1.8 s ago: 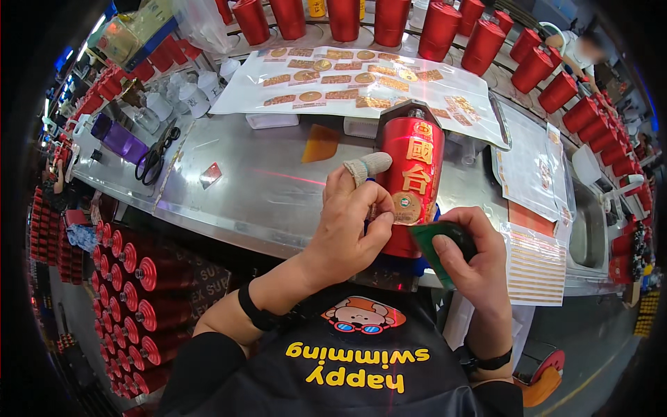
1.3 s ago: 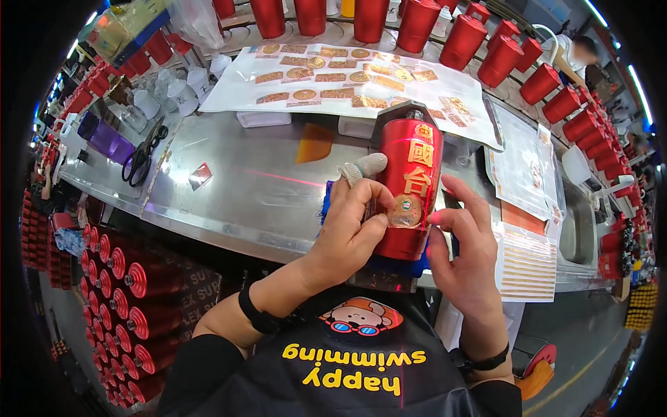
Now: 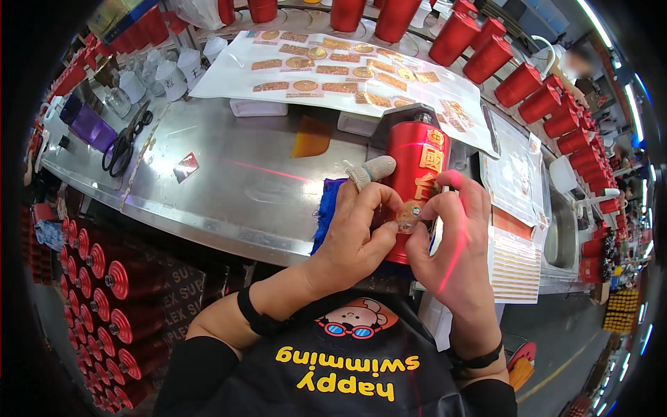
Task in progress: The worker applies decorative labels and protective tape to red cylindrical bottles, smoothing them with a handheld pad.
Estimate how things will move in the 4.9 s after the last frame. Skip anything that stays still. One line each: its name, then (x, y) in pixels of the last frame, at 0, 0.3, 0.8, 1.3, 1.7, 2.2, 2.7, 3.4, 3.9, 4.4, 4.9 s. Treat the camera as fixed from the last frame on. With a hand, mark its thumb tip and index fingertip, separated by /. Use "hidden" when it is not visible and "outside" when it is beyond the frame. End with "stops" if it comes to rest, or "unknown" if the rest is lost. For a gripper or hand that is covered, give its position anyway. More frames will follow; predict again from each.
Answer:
green plastic scraper: hidden hidden hidden hidden hidden hidden (460, 239) (451, 237) (452, 234) (453, 231) (495, 220)
gold decal strip with round medallion: (411, 217) (409, 217) (413, 217) (412, 217) (412, 217) (414, 217) (413, 217) (405, 216) (406, 216) (391, 212) (431, 222)
left hand: (389, 225)/(395, 204) (390, 225)/(396, 205) (393, 226)/(398, 204) (391, 226)/(398, 203) (391, 227)/(397, 204) (391, 228)/(396, 204) (391, 229)/(400, 209) (384, 263)/(410, 213) (388, 262)/(414, 230) (393, 259)/(394, 198) (393, 254)/(394, 180)
right hand: (423, 227)/(435, 214) (421, 227)/(428, 213) (432, 226)/(433, 210) (422, 230)/(425, 215) (425, 231)/(424, 214) (433, 226)/(437, 221) (437, 235)/(445, 226) (436, 230)/(437, 209) (426, 225)/(421, 202) (435, 227)/(435, 223) (469, 216)/(473, 208)

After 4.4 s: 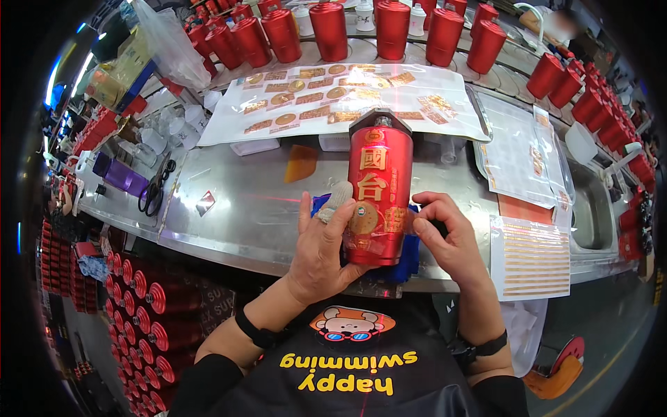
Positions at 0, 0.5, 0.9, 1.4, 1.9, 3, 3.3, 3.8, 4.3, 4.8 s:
green plastic scraper: (438, 227) (437, 205) (327, 161) (413, 156) (497, 156) hidden hidden hidden hidden (559, 67)
gold decal strip with round medallion: (364, 218) (367, 219) (285, 209) (342, 188) (381, 181) (564, 222) (566, 215) (570, 193) (575, 148) (460, 135)
left hand: (376, 263)/(353, 204) (376, 258)/(347, 187) (280, 181)/(307, 150) (319, 190)/(328, 191) (389, 187)/(386, 181) (287, 124)/(288, 133) (297, 180)/(298, 177) (377, 278)/(333, 188) (352, 261)/(341, 182) (405, 157)/(408, 138)
right hand: (415, 226)/(417, 223) (406, 207)/(409, 197) (295, 183)/(303, 178) (378, 174)/(374, 161) (466, 167)/(474, 165) (577, 222)/(578, 222) (565, 240)/(565, 236) (576, 225)/(578, 221) (598, 132)/(601, 131) (550, 88)/(562, 89)

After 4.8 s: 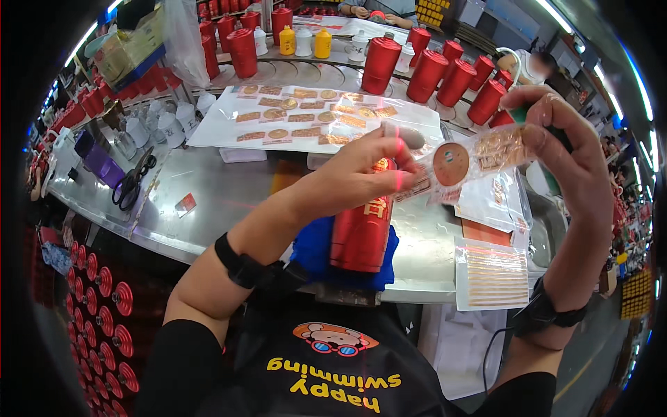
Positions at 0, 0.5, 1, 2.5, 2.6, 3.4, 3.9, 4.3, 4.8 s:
red bottle with gold characters: (364, 217) (364, 217) (364, 217) (368, 204) (368, 203) (367, 208) stops
green plastic scraper: (534, 123) (473, 239) (446, 235) (440, 236) (440, 235) (439, 237) (434, 241) (429, 242) (436, 247)
gold decal strip with round medallion: (450, 165) (392, 228) (372, 231) (373, 234) stops
left hand: (401, 178)/(404, 163) (343, 220)/(332, 224) (326, 219)/(319, 216) (364, 275)/(364, 253) (357, 280)/(362, 261) (368, 228)/(340, 179) (366, 231)/(337, 185) (366, 233)/(337, 185) (356, 229)/(338, 186)
right hand: (524, 138)/(532, 138) (455, 232)/(459, 234) (430, 235)/(436, 242) (427, 227)/(431, 233) (426, 229)/(431, 235) (423, 237)/(429, 239) (419, 242)/(423, 244) (411, 243)/(416, 245) (417, 244)/(418, 232)

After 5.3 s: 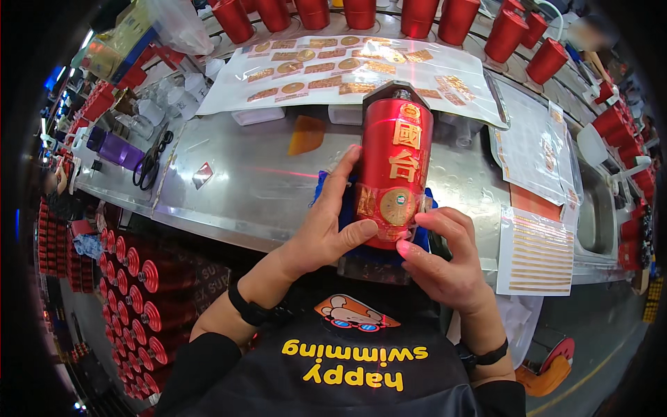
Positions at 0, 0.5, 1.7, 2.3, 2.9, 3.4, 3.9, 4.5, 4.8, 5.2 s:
green plastic scraper: (439, 246) (439, 239) (437, 226) (445, 227) (447, 234) (460, 229) (437, 216) (433, 216) stops
left hand: (379, 228)/(355, 150) (375, 226)/(356, 151) (383, 227)/(355, 152) (382, 230)/(356, 156) (392, 233)/(370, 163) (371, 204)/(358, 153) (392, 206)/(359, 142) (380, 231)/(357, 143) unknown
right hand: (411, 261)/(406, 250) (412, 256)/(413, 242) (406, 251)/(420, 235) (419, 243)/(426, 231) (423, 246)/(424, 238) (437, 243)/(428, 221) (404, 245)/(404, 206) (407, 233)/(430, 167) (403, 243)/(430, 165) (400, 242)/(431, 166)

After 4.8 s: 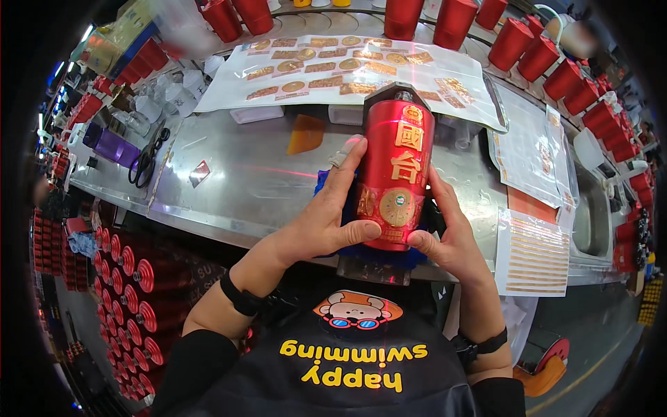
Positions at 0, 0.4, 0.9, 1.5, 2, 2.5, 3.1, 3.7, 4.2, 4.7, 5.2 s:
green plastic scraper: (432, 219) (431, 217) (432, 217) (434, 215) (438, 210) (438, 210) (437, 210) (443, 199) (437, 198) (438, 199) (434, 204)
gold decal strip with round medallion: (397, 206) (397, 207) (398, 207) (400, 208) (410, 209) (413, 208) (414, 208) (414, 209) (405, 208) (404, 207) (401, 203)
right hand: (403, 243)/(430, 167) (401, 242)/(431, 167) (404, 236)/(432, 168) (409, 227)/(431, 167) (422, 214)/(432, 166) (417, 216)/(432, 167) (417, 216)/(432, 166) (425, 207)/(447, 159) (409, 203)/(440, 150) (407, 203)/(441, 147) (400, 210)/(440, 147)

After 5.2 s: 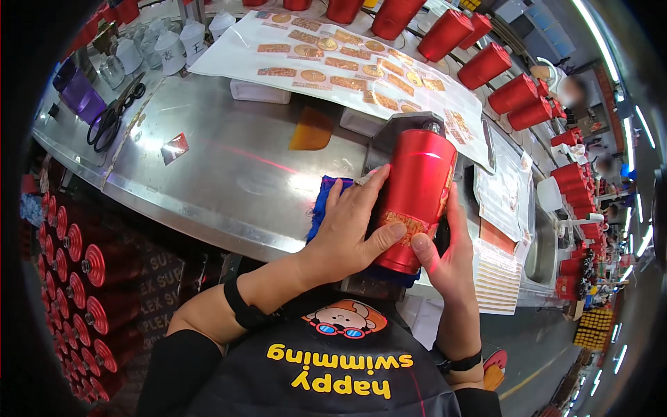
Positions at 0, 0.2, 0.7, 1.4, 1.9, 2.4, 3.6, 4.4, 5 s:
green plastic scraper: (442, 235) (443, 234) (444, 232) (443, 233) hidden hidden (447, 242) (451, 247) (439, 239)
gold decal strip with round medallion: (413, 228) (412, 227) (411, 232) (409, 233) (414, 234) hidden (382, 223) (385, 225) (377, 223)
left hand: (402, 229)/(382, 170) (404, 232)/(382, 170) (396, 224)/(382, 168) (369, 220)/(361, 171) (383, 269)/(388, 208) (401, 268)/(430, 239) (385, 268)/(378, 186) (411, 238)/(383, 158) unknown
right hand: (413, 235)/(453, 182) (411, 235)/(451, 183) (418, 231)/(451, 184) (418, 231)/(453, 185) (440, 226)/(446, 188) (433, 227)/(441, 189) (431, 235)/(425, 228) (438, 244)/(434, 243) (425, 237)/(423, 239)

